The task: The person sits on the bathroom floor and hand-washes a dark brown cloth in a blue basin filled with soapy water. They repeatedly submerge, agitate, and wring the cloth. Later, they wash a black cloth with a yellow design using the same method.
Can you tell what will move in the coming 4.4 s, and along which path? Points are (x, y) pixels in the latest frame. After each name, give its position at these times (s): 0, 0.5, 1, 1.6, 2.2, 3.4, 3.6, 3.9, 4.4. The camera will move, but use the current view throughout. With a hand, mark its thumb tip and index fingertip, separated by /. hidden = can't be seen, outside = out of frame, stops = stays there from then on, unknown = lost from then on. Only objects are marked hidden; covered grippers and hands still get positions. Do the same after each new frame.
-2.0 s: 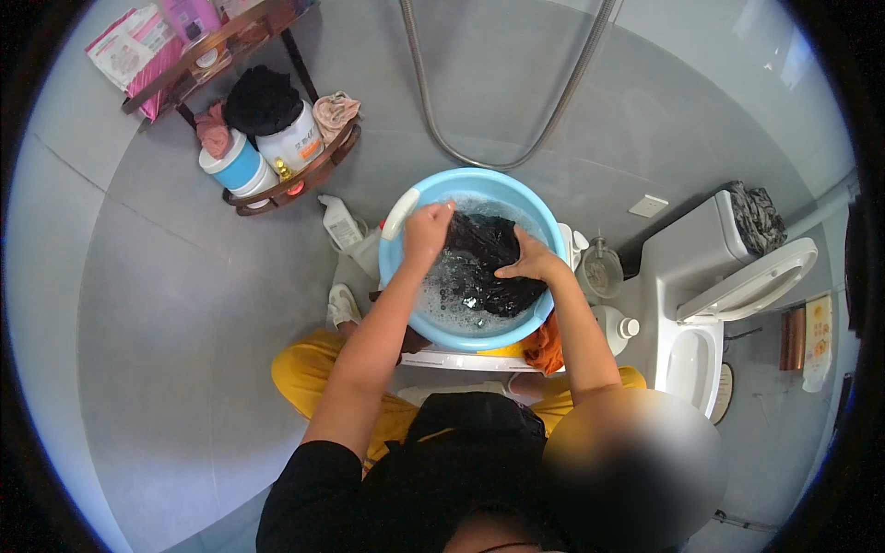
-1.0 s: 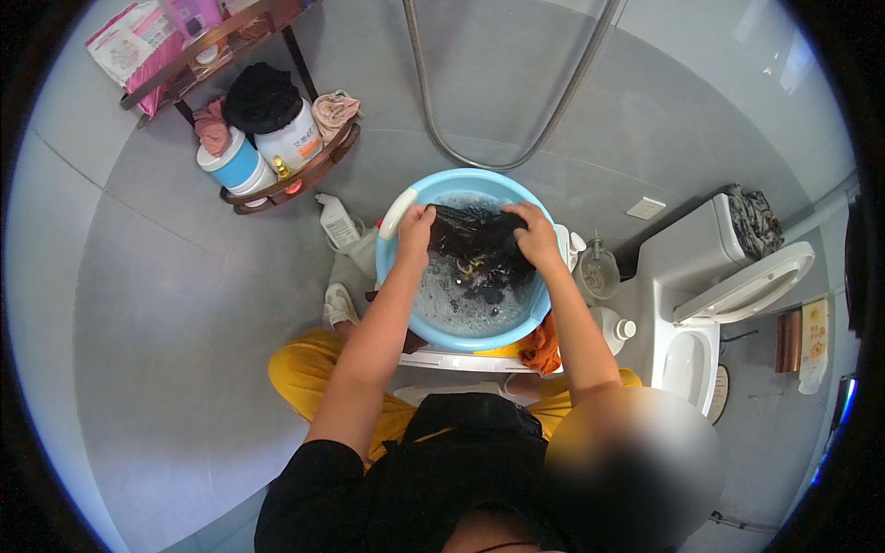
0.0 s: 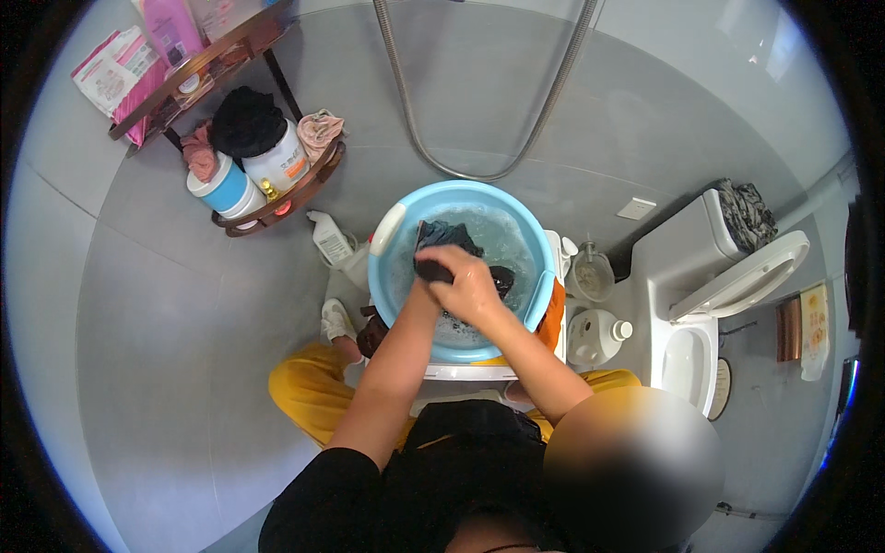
black cloth with yellow design: (449, 254) (458, 260) (462, 260) (465, 259) (459, 268) (472, 266) (476, 257) (483, 251) (461, 271)
left hand: (431, 226)/(450, 216) (449, 235)/(465, 232) (423, 232)/(414, 225) (439, 232)/(448, 230) (442, 230)/(462, 232) (443, 234)/(440, 239) (399, 225)/(401, 222) (399, 222)/(397, 217) (424, 239)/(413, 237)
right hand: (438, 281)/(425, 256) (454, 236)/(466, 236) (483, 259)/(499, 223) (478, 254)/(480, 223) (446, 268)/(452, 260) (489, 252)/(501, 244) (518, 219)/(512, 221) (532, 204)/(518, 205) (482, 276)/(497, 248)

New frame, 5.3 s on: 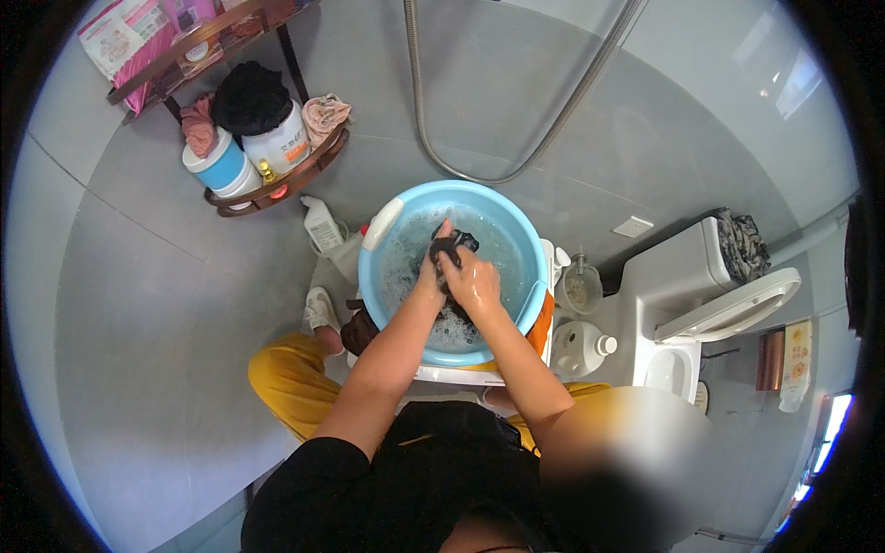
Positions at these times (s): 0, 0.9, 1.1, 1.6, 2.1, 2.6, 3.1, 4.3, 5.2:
black cloth with yellow design: (452, 263) (451, 254) (446, 236) (455, 265) (459, 266) (454, 269) (450, 274) (457, 275) (452, 260)
left hand: (445, 222)/(462, 229) (413, 226)/(425, 224) (428, 226)/(449, 224) (439, 228)/(464, 231) (414, 235)/(416, 229) (429, 238)/(426, 228) (430, 221)/(454, 223) (433, 257)/(422, 244) (425, 237)/(423, 228)
right hand: (442, 256)/(457, 262) (475, 278)/(481, 259) (457, 255)/(469, 233) (435, 252)/(447, 247) (509, 239)/(503, 242) (478, 263)/(481, 246) (431, 264)/(437, 247) (481, 267)/(490, 251) (479, 271)/(481, 252)

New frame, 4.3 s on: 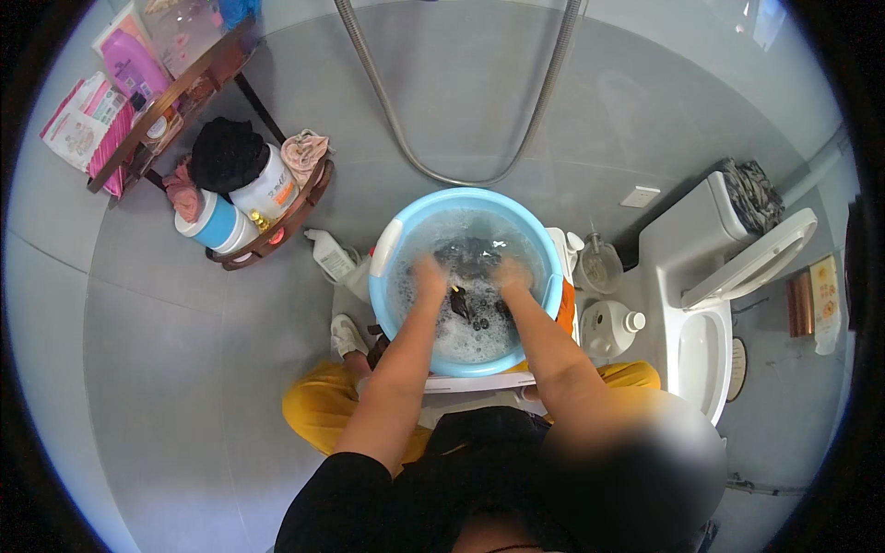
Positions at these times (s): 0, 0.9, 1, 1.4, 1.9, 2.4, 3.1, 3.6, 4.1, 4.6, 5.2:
black cloth with yellow design: (473, 279) (465, 266) (462, 260) (465, 268) (467, 281) (468, 254) (473, 257) (463, 271) (476, 263) (476, 273) (478, 264)
left hand: (446, 266)/(433, 254) (433, 249)/(430, 239) (432, 246)/(433, 240) (434, 234)/(459, 228) (451, 233)/(462, 236) (429, 240)/(431, 232) (435, 235)/(453, 231) (442, 234)/(462, 237) (425, 239)/(420, 237) (439, 268)/(434, 255) (435, 219)/(425, 210)
right hand: (496, 267)/(502, 249) (494, 272)/(493, 252) (488, 267)/(490, 249) (448, 293)/(461, 274) (474, 246)/(476, 245) (497, 265)/(507, 227) (476, 248)/(479, 226) (456, 266)/(463, 260) (506, 236)/(511, 235) (503, 254)/(504, 251) (500, 239)/(500, 226)

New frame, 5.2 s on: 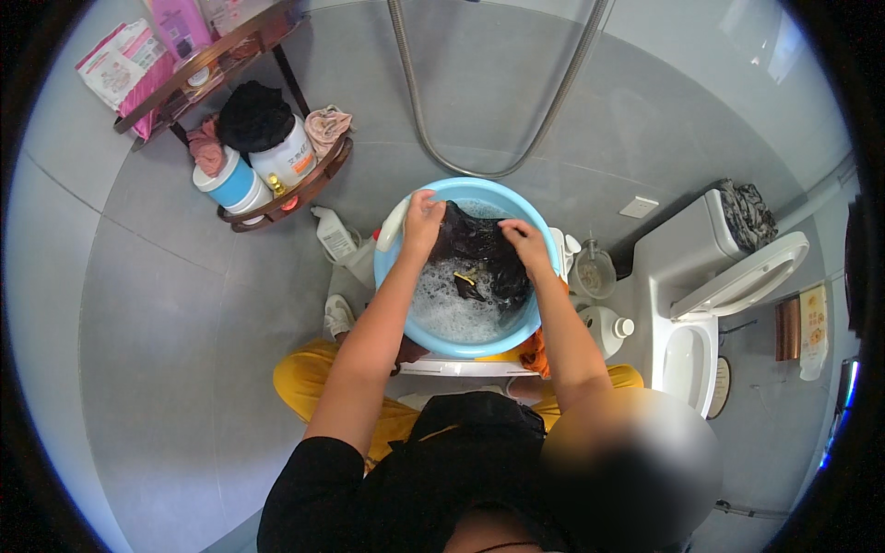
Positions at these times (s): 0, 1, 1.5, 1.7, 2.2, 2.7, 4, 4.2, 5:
black cloth with yellow design: (478, 254) (476, 258) (473, 249) (476, 238) (479, 236) (475, 256) (464, 253) (466, 250) (469, 245)
left hand: (442, 206)/(433, 198) (434, 225)/(432, 219) (464, 198)/(465, 191) (475, 187)/(477, 178) (447, 181)/(446, 173) (436, 231)/(430, 211) (437, 207)/(460, 208) (452, 208)/(473, 214) (460, 252)/(457, 223)
right hand: (502, 233)/(503, 220) (502, 244)/(492, 225) (494, 257)/(505, 221) (479, 244)/(503, 208) (520, 245)/(520, 225) (515, 258)/(512, 235) (457, 269)/(457, 239) (457, 255)/(464, 241) (489, 262)/(490, 230)

